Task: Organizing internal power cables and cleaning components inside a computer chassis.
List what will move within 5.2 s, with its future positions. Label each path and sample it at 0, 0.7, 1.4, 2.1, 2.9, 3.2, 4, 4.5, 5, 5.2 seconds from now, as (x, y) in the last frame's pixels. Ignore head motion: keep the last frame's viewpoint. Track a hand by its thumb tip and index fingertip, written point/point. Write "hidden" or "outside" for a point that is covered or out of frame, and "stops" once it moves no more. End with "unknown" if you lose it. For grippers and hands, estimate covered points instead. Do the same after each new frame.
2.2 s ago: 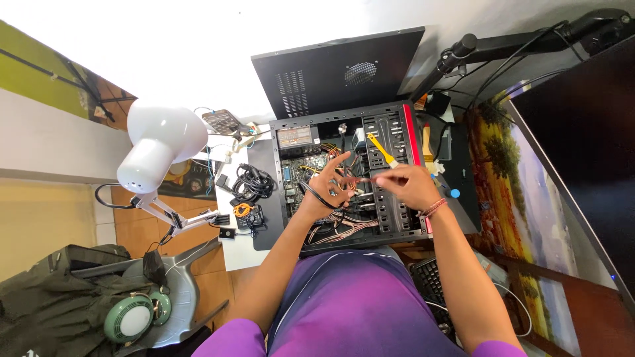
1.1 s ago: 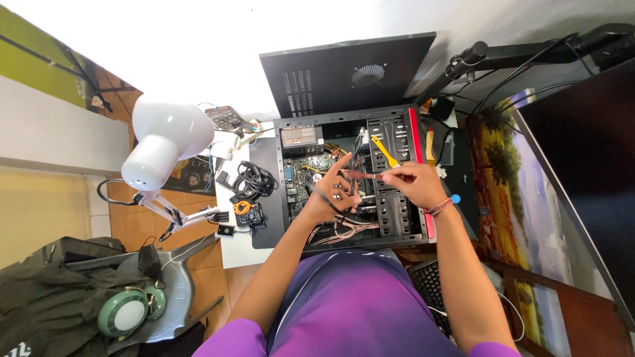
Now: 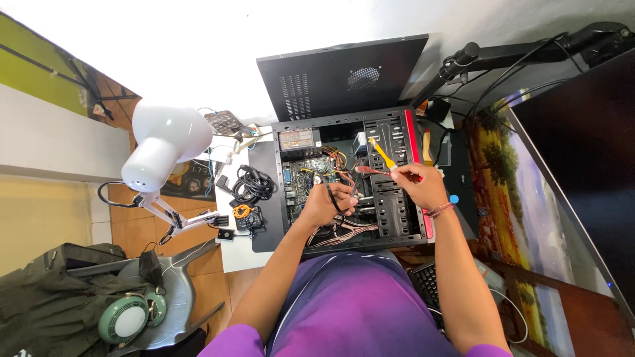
red toothbrush: (387, 174) (381, 165) (376, 167) (378, 171) (375, 178) (381, 162) (379, 163) (377, 166) stops
bundle of internal cables with connectors: (335, 196) (334, 204) (355, 184) (346, 179) (345, 184) (347, 177) stops
left hand: (354, 200)/(352, 192) (354, 211)/(355, 207) (360, 183)/(365, 180) (349, 175)/(355, 174) (348, 179)/(355, 178) (348, 175)/(353, 177) (344, 174)/(349, 173) (342, 175)/(347, 175) stops
right hand: (393, 176)/(393, 173) (370, 170)/(371, 172) (364, 172)/(376, 182) (387, 174)/(382, 169) (382, 181)/(379, 175) (390, 166)/(388, 160) (386, 167)/(385, 164) (385, 172)/(383, 169) (385, 177)/(382, 173) (389, 173)/(388, 171)

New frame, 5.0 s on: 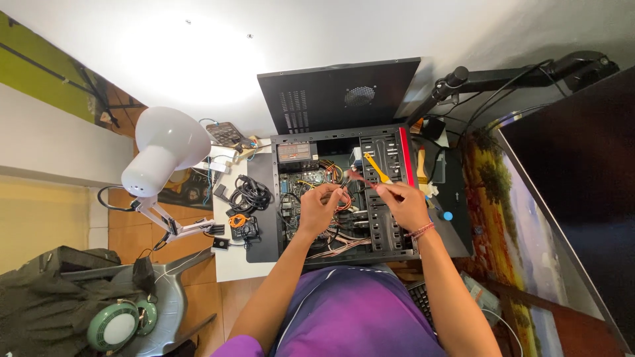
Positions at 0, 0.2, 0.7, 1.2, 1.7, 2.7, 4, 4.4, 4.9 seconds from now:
red toothbrush: (373, 184) (375, 182) (381, 163) (369, 182) (377, 185) (368, 184) (376, 179) stops
left hand: (339, 190)/(344, 190) (338, 191)/(343, 191) (342, 198)/(344, 197) (344, 186)/(348, 185) (348, 182)/(351, 186) (340, 178)/(348, 179) stops
right hand: (380, 190)/(378, 186) (384, 187)/(383, 185) (365, 179)/(363, 176) (375, 187)/(368, 179) (387, 190)/(386, 184) (376, 188)/(376, 182) (383, 182)/(384, 176) stops

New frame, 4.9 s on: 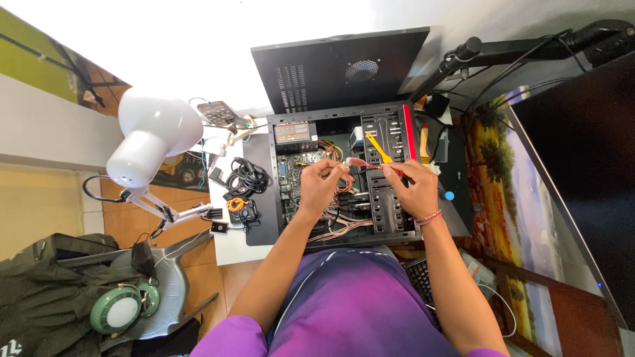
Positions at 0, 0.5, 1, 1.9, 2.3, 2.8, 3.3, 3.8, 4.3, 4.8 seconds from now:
left hand: (342, 167)/(345, 171) (344, 163)/(356, 163) (350, 164)/(354, 157) (349, 168)/(347, 166) (349, 165)/(349, 159) (350, 167)/(350, 156) (344, 161)/(349, 159) (342, 160)/(351, 160) (339, 159)/(346, 156) (339, 159)/(345, 158)
right hand: (385, 170)/(387, 165) (391, 166)/(390, 160) (391, 167)/(392, 158) (388, 166)/(390, 163) (389, 169)/(391, 165) (384, 169)/(386, 164) (384, 165)/(385, 159) (382, 163)/(383, 158) (378, 159)/(381, 156) (376, 160)/(378, 155)

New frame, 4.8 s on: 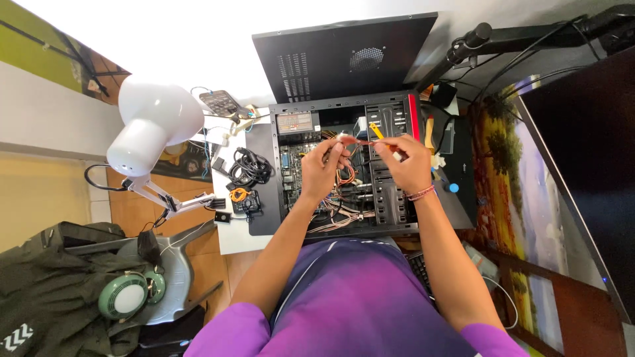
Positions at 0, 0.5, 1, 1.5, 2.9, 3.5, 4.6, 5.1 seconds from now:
red toothbrush: (369, 144) (372, 145) (375, 142) (374, 145) (381, 147) stops
left hand: (340, 146)/(346, 145) (339, 148)/(347, 146) (341, 147)/(346, 143) (341, 146)/(344, 143) (353, 150)/(352, 150) (355, 151)/(361, 147) (349, 145)/(346, 129) (346, 148)/(344, 145)
right hand: (378, 146)/(379, 141) (382, 148)/(383, 143) (382, 144)/(384, 139) (382, 147)/(385, 142) (386, 149)/(388, 147) (386, 152)/(389, 151) (385, 149)/(389, 166) (383, 148)/(392, 158)

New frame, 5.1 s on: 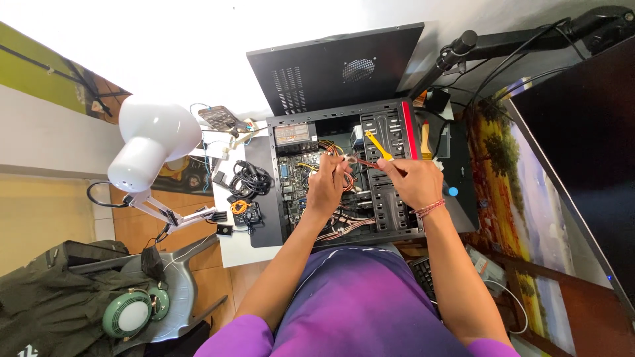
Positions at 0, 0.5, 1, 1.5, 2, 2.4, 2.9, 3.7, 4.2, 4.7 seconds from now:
red toothbrush: (375, 165) (372, 165) (393, 144) (387, 140) stops
yellow-handled brush: (380, 148) (380, 148) (380, 148) (386, 143) (382, 140) (388, 142) (378, 184) stops
bundle of internal cables with connectors: (341, 170) (340, 170) (344, 177) (352, 173) (353, 170) (352, 170) (347, 180) stops
left hand: (343, 164)/(340, 161) (339, 164)/(337, 162) (344, 171)/(339, 167) (350, 171)/(345, 167) (350, 169)/(346, 165) (350, 169)/(351, 158) (349, 176)/(348, 166) stops
right hand: (379, 162)/(389, 171) (378, 163)/(391, 177) (403, 158)/(403, 145) (396, 149)/(394, 147) (381, 153)/(386, 150) (382, 154)/(389, 152) (363, 175)/(367, 171) (363, 173)/(360, 166) (360, 177)/(355, 171) (363, 180)/(359, 173)

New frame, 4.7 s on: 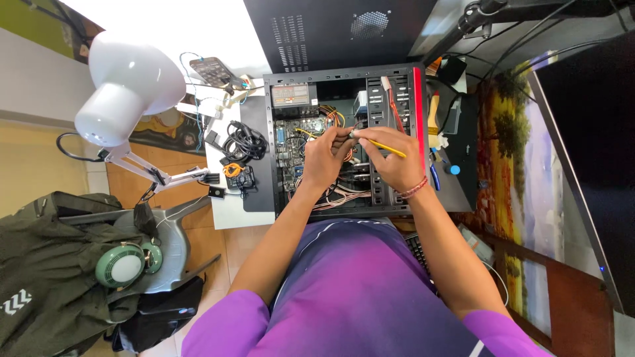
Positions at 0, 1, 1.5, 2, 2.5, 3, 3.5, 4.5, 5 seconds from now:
yellow-handled brush: (380, 146) (379, 143) (379, 145) (383, 144) (410, 144) (404, 150) (403, 152) (381, 147) (391, 145)
left hand: (354, 141)/(350, 132) (345, 133)/(348, 119) (343, 130)/(346, 121) (347, 128)/(351, 117) (351, 135)/(359, 124) (350, 137)/(357, 128) (345, 135)/(353, 125) (345, 135)/(348, 124) (348, 139)/(352, 127)
right hand: (363, 141)/(359, 132) (359, 139)/(356, 127) (361, 135)/(358, 121) (365, 131)/(360, 118) (394, 139)/(393, 129) (392, 142)/(383, 142) (389, 144)/(382, 143) (370, 143)/(370, 127) (375, 141)/(371, 131)

